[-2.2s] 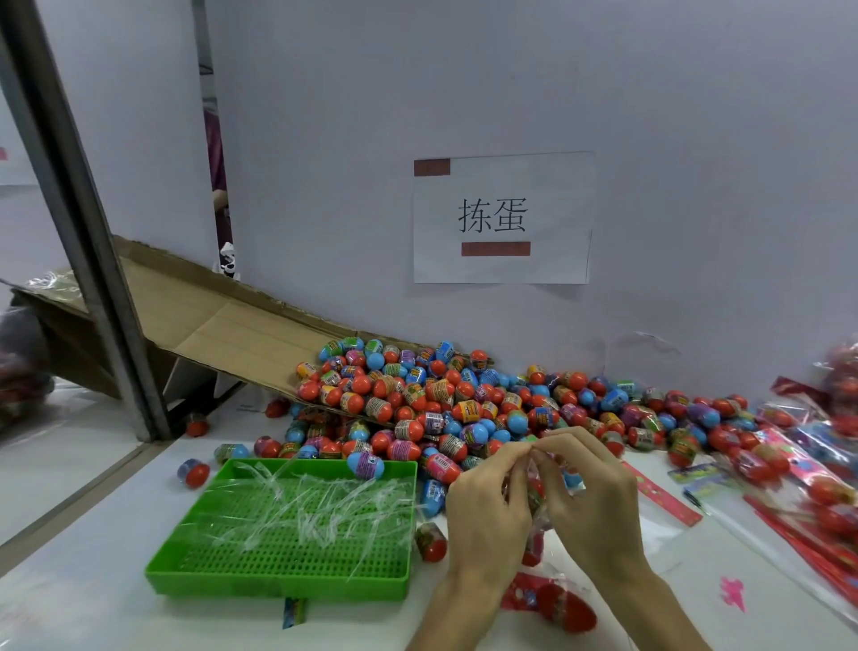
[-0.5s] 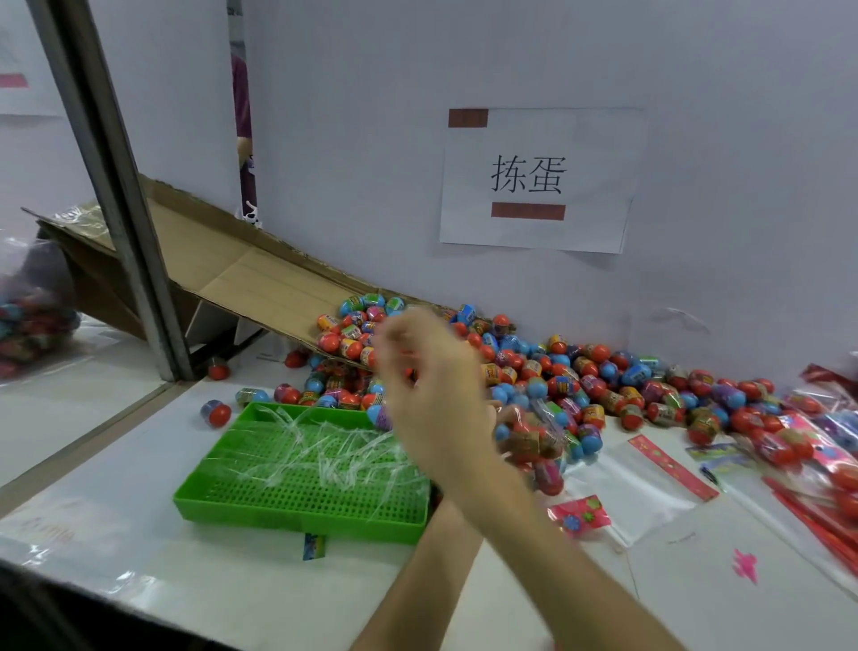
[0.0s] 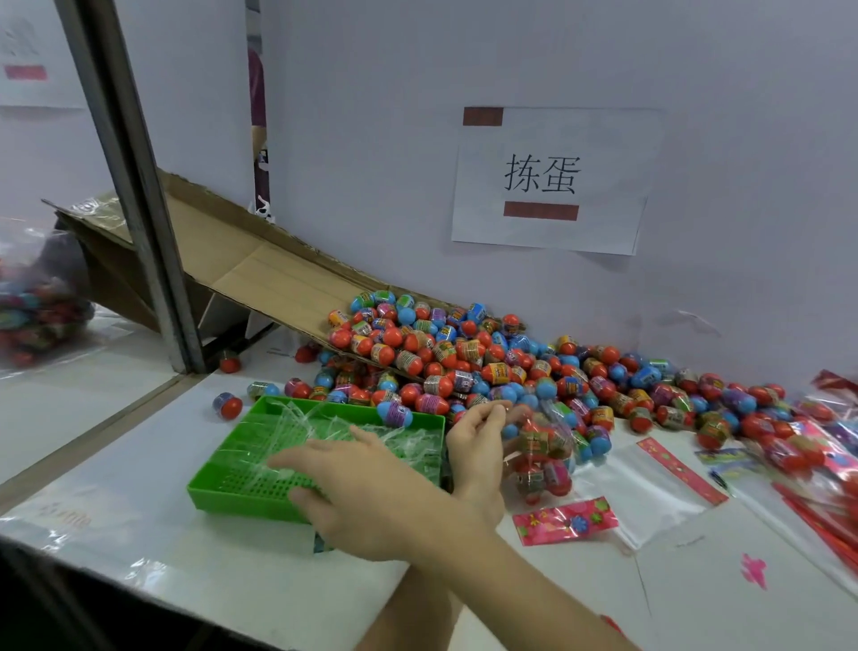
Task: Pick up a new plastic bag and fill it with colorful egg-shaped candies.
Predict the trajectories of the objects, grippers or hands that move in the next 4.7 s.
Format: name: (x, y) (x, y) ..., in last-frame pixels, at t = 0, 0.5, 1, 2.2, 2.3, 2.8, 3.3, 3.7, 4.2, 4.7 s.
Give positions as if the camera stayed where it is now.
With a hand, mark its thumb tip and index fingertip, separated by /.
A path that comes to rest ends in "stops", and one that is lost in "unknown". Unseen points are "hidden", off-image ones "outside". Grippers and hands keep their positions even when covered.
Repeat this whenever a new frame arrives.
clear bag of red egg candies with red header: hidden (546, 451) (570, 463) (558, 447) (565, 457) (575, 471) (567, 469) (562, 468) (576, 467) (574, 466)
right hand: (299, 478)/(274, 444) (581, 393)/(586, 380) (581, 419)/(577, 423) (542, 446)/(563, 403) (571, 422)/(575, 402) (588, 421)/(586, 425) (593, 411)/(585, 415) (578, 424)/(571, 419) (593, 420)/(585, 415) (602, 415)/(580, 404)

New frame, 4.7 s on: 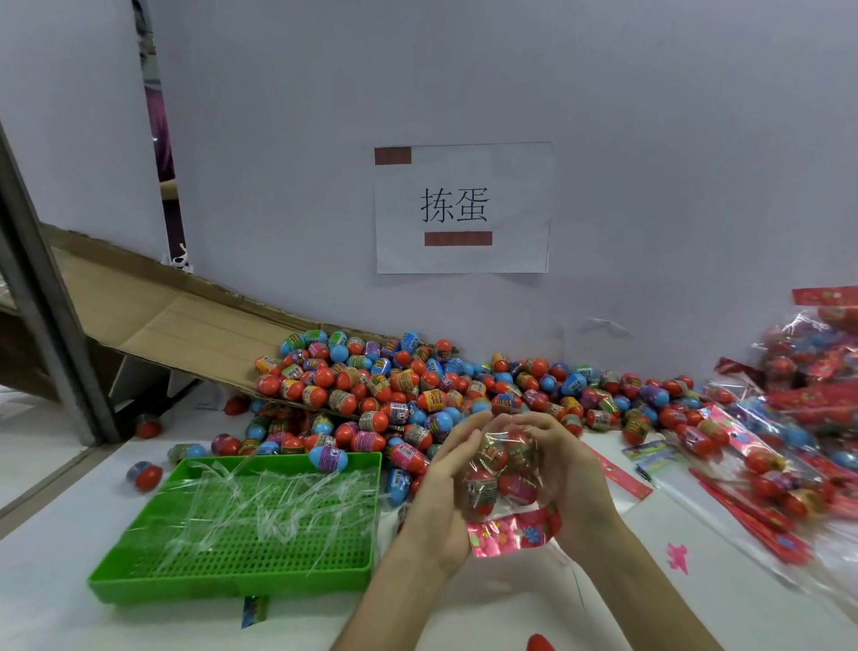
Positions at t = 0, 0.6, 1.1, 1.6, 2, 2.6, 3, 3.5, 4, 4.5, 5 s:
clear bag of red egg candies with red header: (504, 486) (505, 483) (514, 486) (519, 488) (523, 485) (522, 483) (522, 472) (511, 470) (514, 443) (518, 443) (517, 436)
left hand: (488, 434)/(498, 417) (499, 447)/(503, 416) (489, 435)/(503, 424) (484, 440)/(489, 443) (474, 434)/(479, 458) (475, 436)/(474, 460) (480, 434)/(485, 450) (505, 439)/(489, 448) (482, 427)/(469, 425) (477, 430)/(486, 439) (479, 437)/(478, 441)
right hand: (524, 431)/(505, 422) (522, 432)/(513, 430) (529, 431)/(532, 431) (533, 429)/(540, 434) (538, 437)/(557, 444) (545, 435)/(560, 447) (562, 431)/(553, 449) (516, 419)/(513, 448) (541, 417)/(535, 432) (546, 416)/(538, 435) (542, 418)/(529, 422)

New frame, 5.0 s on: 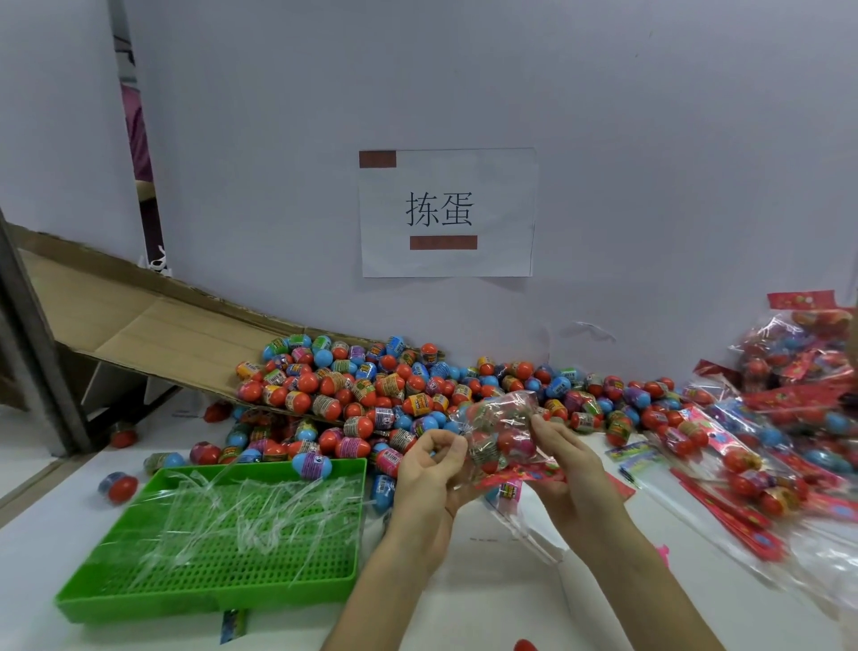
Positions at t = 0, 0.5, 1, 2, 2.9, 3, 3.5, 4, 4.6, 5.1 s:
clear bag of red egg candies with red header: (503, 440) (502, 444) (497, 449) (489, 452) (487, 452) (488, 454) (514, 488) (509, 489) stops
left hand: (465, 442)/(464, 446) (468, 448)/(461, 453) (467, 445)/(456, 432) (458, 442)/(449, 446) (448, 446)/(444, 444) (449, 448)/(448, 441) (506, 462)/(500, 446) (489, 452)/(489, 460) (483, 449)/(489, 443) (488, 459)/(495, 456)
right hand: (527, 421)/(514, 426) (524, 426)/(504, 421) (510, 418)/(513, 415) (509, 443)/(492, 443) (508, 429)/(502, 434) (512, 431)/(505, 435) (509, 451)/(506, 454) (505, 432)/(503, 439) (511, 428)/(504, 432) (499, 444)/(496, 446)

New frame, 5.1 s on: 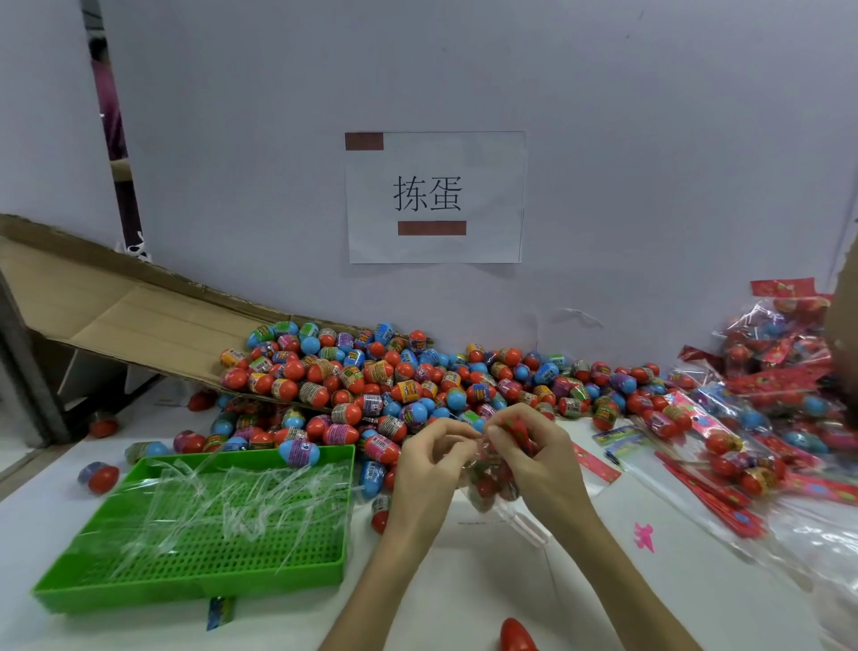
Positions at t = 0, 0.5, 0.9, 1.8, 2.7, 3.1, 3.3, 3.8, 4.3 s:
clear bag of red egg candies with red header: (493, 467) (491, 474) (486, 481) (484, 476) (805, 299) stops
clear plastic bag with red header: (536, 517) (536, 517) (536, 517) (536, 517) (536, 517) (545, 475) (543, 485) stops
red egg candy: (517, 638) (517, 638) (517, 638) hidden hidden hidden hidden (508, 596) (470, 452)
left hand: (476, 443)/(484, 440) (466, 439)/(478, 451) (467, 439)/(474, 458) (456, 413)/(458, 460) (415, 416)/(456, 445) (454, 447)/(469, 446) (516, 459)/(509, 459) (541, 614)/(546, 586) (479, 451)/(474, 435)
right hand: (487, 428)/(484, 431) (479, 443)/(477, 443) (473, 451)/(473, 448) (486, 441)/(486, 441) (632, 328)/(640, 307) (492, 437)/(484, 415) (497, 446)/(499, 424) (521, 512)/(514, 475) (534, 465)/(531, 469)

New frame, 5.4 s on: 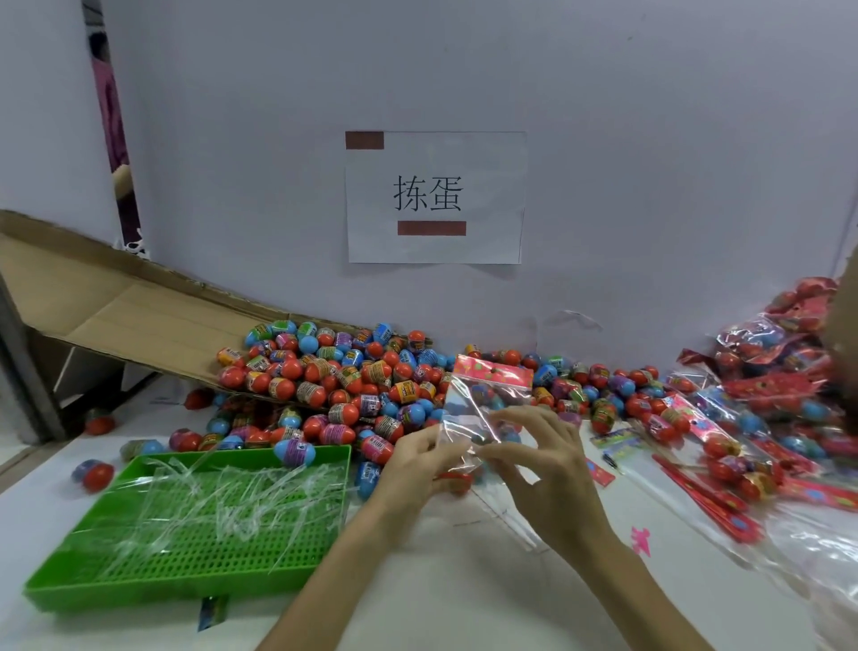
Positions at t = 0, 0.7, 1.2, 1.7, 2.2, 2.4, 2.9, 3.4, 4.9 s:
clear plastic bag with red header: (483, 405) (480, 423) (465, 409) (434, 422) (430, 426) (395, 419) (377, 419) stops
blue egg candy with teal wrapper: hidden hidden hidden hidden hidden hidden hidden (493, 420) (461, 413)
blue egg candy with green wrapper: hidden hidden hidden hidden hidden (477, 442) (475, 439) (508, 424) (482, 418)
blue egg candy with green and yellow wrapper: hidden hidden hidden hidden hidden hidden hidden (509, 439) (488, 440)
left hand: (470, 433)/(480, 434) (475, 420)/(469, 399) (521, 482)/(516, 455) (448, 422)/(465, 411) (455, 425)/(474, 417) (423, 410)/(435, 405) (390, 402)/(410, 392) (394, 401)/(413, 393) (401, 398)/(420, 392)
right hand: (488, 462)/(482, 451) (492, 453)/(491, 430) (524, 428)/(516, 416) (489, 446)/(480, 451) (475, 449)/(464, 455) (509, 427)/(504, 421) (451, 442)/(469, 418) (483, 426)/(498, 399) (444, 431)/(458, 396)

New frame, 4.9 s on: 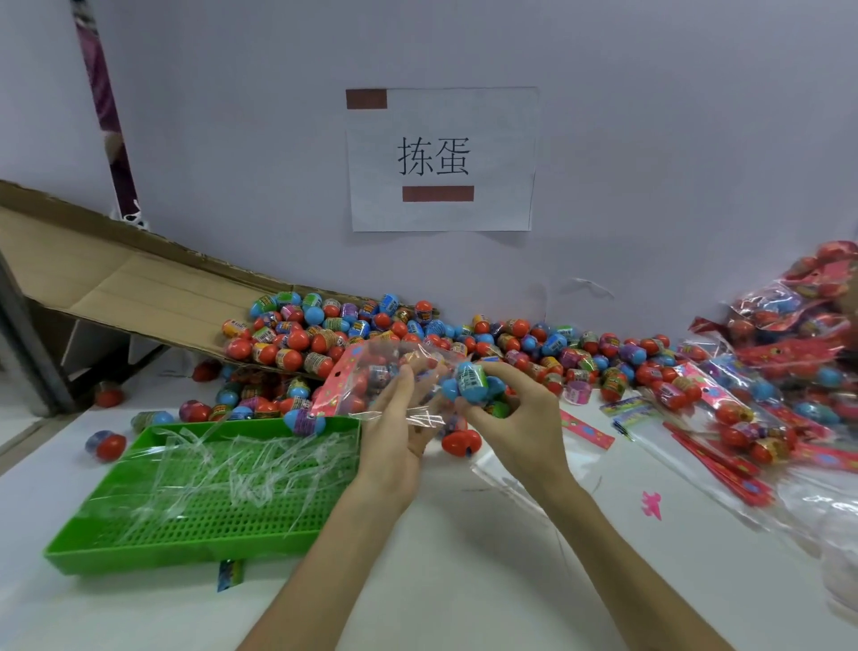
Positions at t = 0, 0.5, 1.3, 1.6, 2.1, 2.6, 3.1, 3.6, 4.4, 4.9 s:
clear plastic bag with red header: (386, 384) (392, 386) (392, 390) (386, 388) (379, 386) (407, 382) (404, 394) (403, 390) stops
blue egg candy with teal wrapper: (472, 381) (468, 379) (454, 385) (451, 381) (464, 372) (451, 376) (414, 378) (412, 379) (413, 374) (407, 372)
blue egg candy with purple wrapper: (449, 392) (447, 404) (432, 409) (426, 400) (421, 388) (430, 403) (431, 407) (405, 401) stops
blue egg candy with green wrapper: (493, 387) hidden hidden (491, 389) (504, 383) (503, 385) (493, 376) (450, 385) (444, 387) (440, 387)
blue egg candy with green and yellow wrapper: (499, 408) hidden hidden (500, 411) (517, 404) (515, 403) (515, 397) (498, 409) (476, 388) (477, 372)
left hand: (410, 367)/(430, 361) (444, 385)/(443, 367) (440, 387)/(443, 374) (422, 378)/(429, 366) (410, 366)/(410, 344) (461, 401)/(454, 371) (441, 389)/(446, 390) (452, 389)/(468, 391) (451, 390)/(471, 387) (448, 390)/(465, 384)
right hand: (455, 399)/(468, 365) (452, 394)/(455, 366) (466, 391)/(466, 350) (463, 391)/(464, 359) (476, 384)/(477, 363) (472, 386)/(475, 363) (479, 390)/(486, 350) (458, 399)/(452, 386) (464, 385)/(479, 377) (479, 378)/(487, 362)

